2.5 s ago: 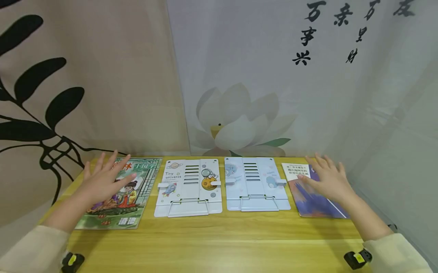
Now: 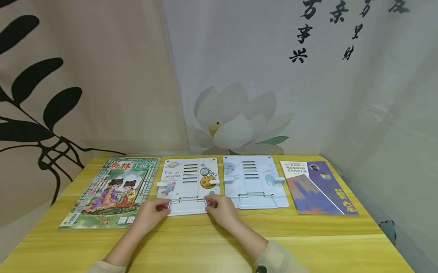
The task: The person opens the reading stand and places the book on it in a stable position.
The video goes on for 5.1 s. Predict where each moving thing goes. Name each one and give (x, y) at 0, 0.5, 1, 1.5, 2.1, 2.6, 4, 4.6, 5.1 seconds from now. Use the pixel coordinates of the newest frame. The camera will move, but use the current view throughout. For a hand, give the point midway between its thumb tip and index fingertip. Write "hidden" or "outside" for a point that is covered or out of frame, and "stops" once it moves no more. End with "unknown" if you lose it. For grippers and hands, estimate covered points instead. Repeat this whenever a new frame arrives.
left hand: (166, 205) (167, 205) (167, 204) (167, 205) (166, 197) (161, 177) (161, 172) (159, 166) (157, 161)
right hand: (201, 203) (202, 203) (201, 202) (200, 203) (202, 192) (209, 176) (211, 171) (212, 165) (213, 162)

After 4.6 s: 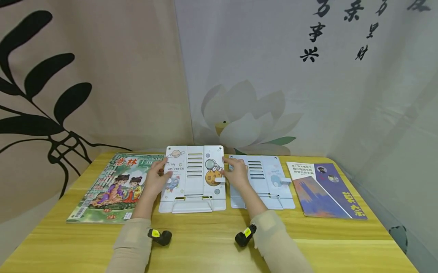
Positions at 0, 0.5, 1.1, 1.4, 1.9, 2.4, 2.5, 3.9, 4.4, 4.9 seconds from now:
white reading stand with space cartoons: (194, 179) (193, 178) (192, 180) (191, 180) (188, 181) (183, 185) (183, 185) (178, 185) stops
left hand: (165, 164) (163, 159) (158, 158) (157, 158) (162, 151) (168, 149) (170, 149) (175, 151) (172, 150) (176, 150)
right hand: (217, 164) (219, 161) (220, 161) (220, 163) (214, 172) (197, 185) (194, 186) (202, 198) stops

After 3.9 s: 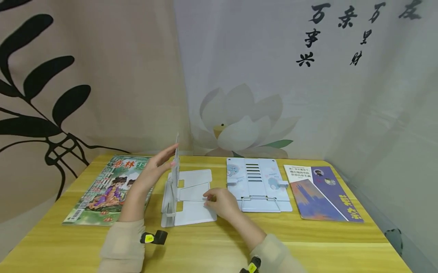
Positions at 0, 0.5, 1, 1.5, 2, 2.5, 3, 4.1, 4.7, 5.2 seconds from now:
white reading stand with space cartoons: (175, 187) (173, 186) (175, 187) (182, 186) (188, 186) (188, 187) (188, 184) (187, 189) (185, 189) (186, 182)
left hand: (173, 152) (170, 151) (174, 151) (188, 153) (200, 156) (200, 157) (195, 140) (183, 144) (166, 149) (163, 148)
right hand: (200, 201) (197, 201) (198, 198) (199, 197) (199, 197) (200, 196) (203, 185) (204, 183) (214, 168) (215, 154)

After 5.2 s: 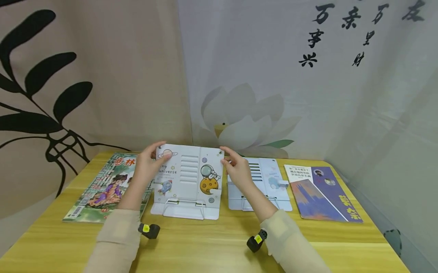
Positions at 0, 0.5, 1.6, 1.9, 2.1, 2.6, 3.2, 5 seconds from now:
left hand: (164, 147) (165, 144) (147, 155) (130, 163) (117, 168) (88, 177) (82, 188) (73, 190)
right hand: (217, 153) (217, 146) (210, 160) (192, 174) (180, 182) (157, 197) (142, 205) (135, 211)

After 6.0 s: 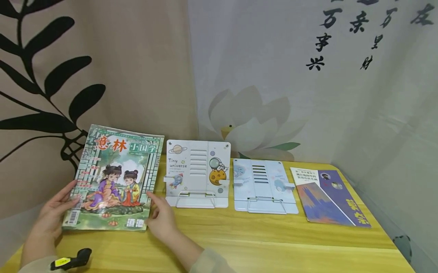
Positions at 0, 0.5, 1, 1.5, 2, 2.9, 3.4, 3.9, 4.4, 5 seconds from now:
green illustrated magazine: (116, 177) (114, 168) (133, 154) (156, 156) (177, 159) (195, 135) (197, 136) (194, 143) (194, 153) (195, 168)
left hand: (74, 187) (68, 181) (86, 168) (114, 163) (139, 161) (159, 133) (163, 135) (161, 141) (163, 149) (163, 161)
right hand: (143, 206) (143, 199) (164, 178) (186, 170) (207, 163) (224, 140) (224, 141) (220, 146) (220, 154) (219, 167)

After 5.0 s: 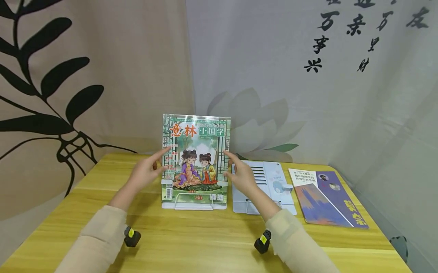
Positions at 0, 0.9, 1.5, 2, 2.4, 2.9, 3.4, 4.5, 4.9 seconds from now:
left hand: (165, 156) (183, 158) (232, 187) (243, 197) (244, 204) (243, 205) (246, 204) (248, 185) (246, 177)
right hand: (219, 162) (241, 165) (271, 188) (279, 201) (276, 204) (276, 206) (277, 205) (281, 184) (277, 179)

